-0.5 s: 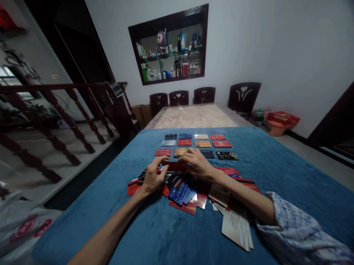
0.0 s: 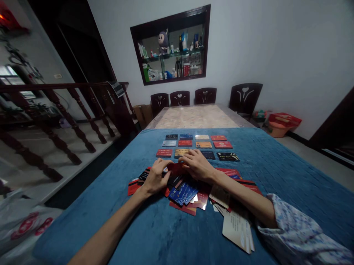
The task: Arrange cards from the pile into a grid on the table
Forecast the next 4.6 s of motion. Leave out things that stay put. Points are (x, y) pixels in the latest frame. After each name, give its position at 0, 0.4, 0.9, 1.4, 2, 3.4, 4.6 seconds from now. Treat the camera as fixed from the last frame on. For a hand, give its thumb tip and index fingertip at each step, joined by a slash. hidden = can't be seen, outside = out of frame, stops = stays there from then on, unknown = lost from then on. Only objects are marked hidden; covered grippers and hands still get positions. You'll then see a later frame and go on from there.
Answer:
red card with gold emblem: (175, 168) (175, 168) (173, 165) (178, 161) (195, 152) (222, 133) (221, 135)
left hand: (169, 171)/(174, 165) (168, 171)/(172, 164) (166, 168)/(169, 161) (170, 168)/(172, 156) (187, 160)/(189, 147) (215, 138)/(214, 136) (213, 140)/(213, 139)
right hand: (182, 166)/(178, 163) (184, 172)/(177, 161) (184, 167)/(177, 158) (186, 164)/(179, 155) (202, 157)/(196, 146) (226, 138)/(223, 135) (226, 139)/(223, 139)

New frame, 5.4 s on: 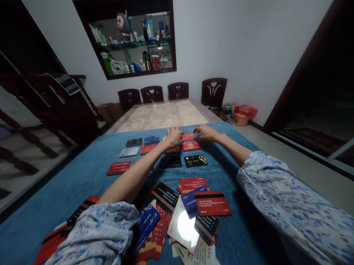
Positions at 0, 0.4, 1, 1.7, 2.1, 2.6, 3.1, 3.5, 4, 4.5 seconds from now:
red card with text and black stripe: (212, 203) (212, 203) (212, 203) (210, 204) (211, 203) (209, 191) (209, 190) (208, 183) (216, 180) (204, 189)
left hand: (181, 139)/(183, 138) (184, 147)/(187, 150) (192, 173)/(196, 173) (207, 214)/(203, 203) (207, 211)/(202, 207) (195, 190)/(197, 194) (193, 187)/(195, 195) (191, 188)/(196, 192) (192, 187)/(198, 187) (197, 193)/(203, 190)
right hand: (197, 137)/(194, 134) (202, 141)/(200, 143) (209, 166)/(205, 168) (218, 217)/(210, 198) (220, 212)/(213, 201) (218, 194)/(212, 194) (218, 191)/(211, 192) (221, 185)/(217, 186) (222, 180)/(218, 179) (209, 192)/(203, 188)

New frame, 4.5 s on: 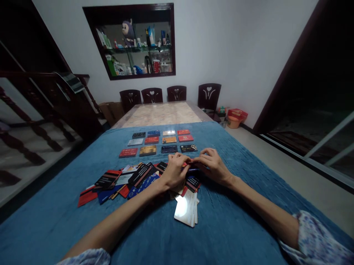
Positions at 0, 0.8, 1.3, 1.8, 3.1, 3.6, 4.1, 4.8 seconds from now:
red card with text and black stripe: (192, 163) (189, 162) (188, 160) (189, 159) (173, 159) (154, 157) (132, 153) (126, 154)
left hand: (188, 165)/(192, 164) (176, 162)/(183, 158) (175, 164)/(182, 156) (178, 165)/(184, 155) (164, 165)/(169, 154) (145, 164)/(151, 152) (124, 160)/(132, 150) (119, 160)/(126, 154)
right hand: (196, 163)/(192, 161) (198, 164)/(191, 157) (196, 164)/(191, 155) (196, 163)/(191, 151) (180, 164)/(178, 152) (162, 163)/(160, 151) (141, 158)/(142, 149) (133, 158)/(136, 152)

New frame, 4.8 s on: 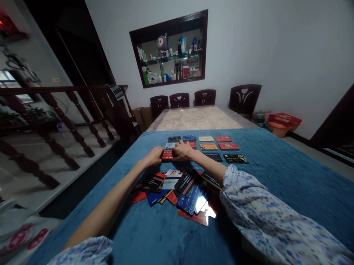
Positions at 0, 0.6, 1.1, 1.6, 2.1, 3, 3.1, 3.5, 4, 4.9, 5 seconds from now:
left hand: (159, 160)/(164, 155) (160, 161)/(165, 158) (158, 162)/(165, 154) (171, 167)/(175, 162) (188, 187)/(187, 180) (188, 191)/(192, 183) (187, 191)/(191, 184) (188, 191)/(193, 182) (186, 191)/(190, 184) (181, 178)/(187, 174) (180, 176)/(186, 173)
right hand: (173, 160)/(174, 154) (174, 162)/(174, 157) (174, 160)/(173, 155) (187, 164)/(182, 161) (200, 183)/(186, 176) (200, 186)/(191, 180) (200, 186)/(190, 179) (200, 186)/(189, 180) (198, 186)/(190, 181) (194, 171)/(191, 172) (195, 169)/(191, 170)

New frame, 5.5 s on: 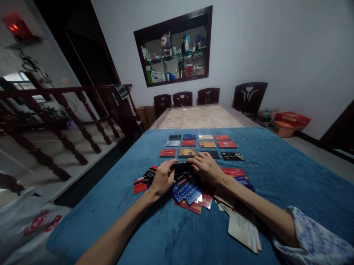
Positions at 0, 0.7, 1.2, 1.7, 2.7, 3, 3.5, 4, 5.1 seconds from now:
black card with light lettering: (182, 167) (181, 166) (182, 165) (182, 164) (180, 157) (178, 154) (174, 146) (174, 137) (175, 135)
left hand: (173, 169)/(179, 163) (172, 168)/(177, 165) (173, 167)/(177, 163) (173, 167)/(177, 161) (169, 164)/(175, 151) (168, 162)/(174, 151) (169, 153)/(173, 146) (167, 143)/(172, 138) (170, 140)/(174, 138)
right hand: (191, 165)/(185, 163) (191, 168)/(184, 160) (192, 167)/(185, 159) (194, 166)/(186, 158) (188, 162)/(182, 152) (186, 161)/(182, 150) (181, 153)/(181, 146) (180, 142)/(180, 137) (181, 139)/(180, 137)

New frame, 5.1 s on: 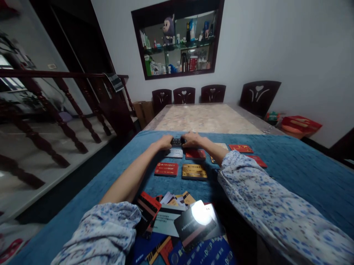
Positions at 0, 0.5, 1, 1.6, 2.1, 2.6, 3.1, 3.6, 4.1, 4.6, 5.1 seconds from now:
left hand: (169, 146)/(174, 143) (169, 147)/(173, 144) (168, 147)/(174, 139) (168, 144)/(172, 140) (167, 149)/(170, 150) (171, 164)/(175, 165) (180, 181)/(183, 182) (204, 204)/(208, 204) (258, 241)/(252, 233) outside/(272, 252) outside/(272, 253)
right hand: (184, 146)/(182, 142) (183, 148)/(181, 143) (182, 148)/(182, 143) (184, 143)/(181, 139) (192, 149)/(192, 151) (203, 164)/(202, 167) (210, 187)/(209, 188) (227, 211)/(225, 211) (277, 235)/(266, 229) outside/(277, 233) outside/(280, 236)

